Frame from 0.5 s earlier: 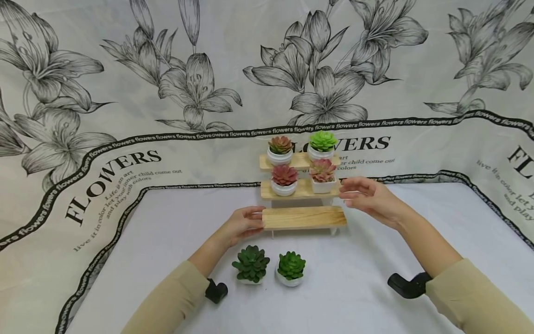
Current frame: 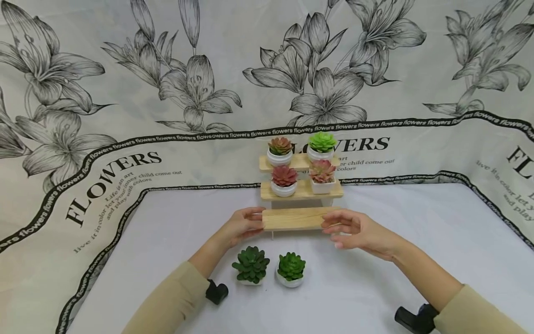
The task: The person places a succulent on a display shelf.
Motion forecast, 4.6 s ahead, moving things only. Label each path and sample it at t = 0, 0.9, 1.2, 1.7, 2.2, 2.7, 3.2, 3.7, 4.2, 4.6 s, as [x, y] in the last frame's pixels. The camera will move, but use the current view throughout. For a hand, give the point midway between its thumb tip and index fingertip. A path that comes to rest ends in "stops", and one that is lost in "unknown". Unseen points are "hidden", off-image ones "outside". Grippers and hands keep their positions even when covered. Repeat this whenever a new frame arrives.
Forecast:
green succulent in round white pot: [291, 269] [291, 269] [291, 269] [289, 269] [290, 257] [291, 235] [289, 221] [288, 214] stops
right hand: [335, 229] [301, 266] [297, 267] [295, 268] [296, 256] [298, 233] [296, 219] [295, 212] stops

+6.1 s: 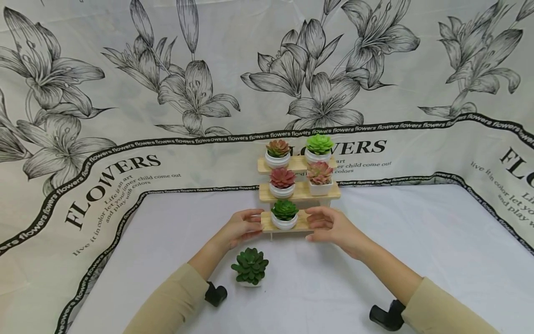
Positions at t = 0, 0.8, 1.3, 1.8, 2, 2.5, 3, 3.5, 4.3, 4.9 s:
dark green succulent in square white pot: [250, 267] [250, 267] [250, 267] [250, 267] [250, 267] [250, 268] [251, 268] [261, 267] [300, 242] [322, 214]
right hand: [314, 223] [298, 252] [283, 263] [271, 265] [268, 267] [263, 268] [262, 271] [272, 269] [310, 245] [332, 216]

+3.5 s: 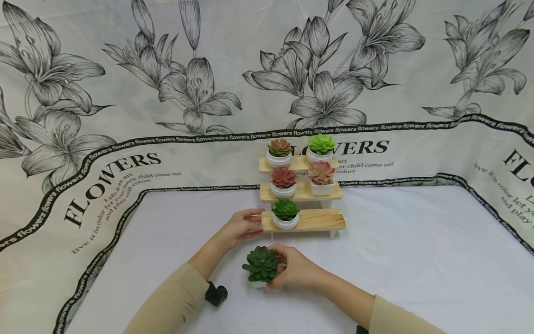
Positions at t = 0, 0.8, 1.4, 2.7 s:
dark green succulent in square white pot: [261, 267] [301, 243] [323, 214] [324, 209]
right hand: [272, 269] [311, 245] [333, 216] [337, 211]

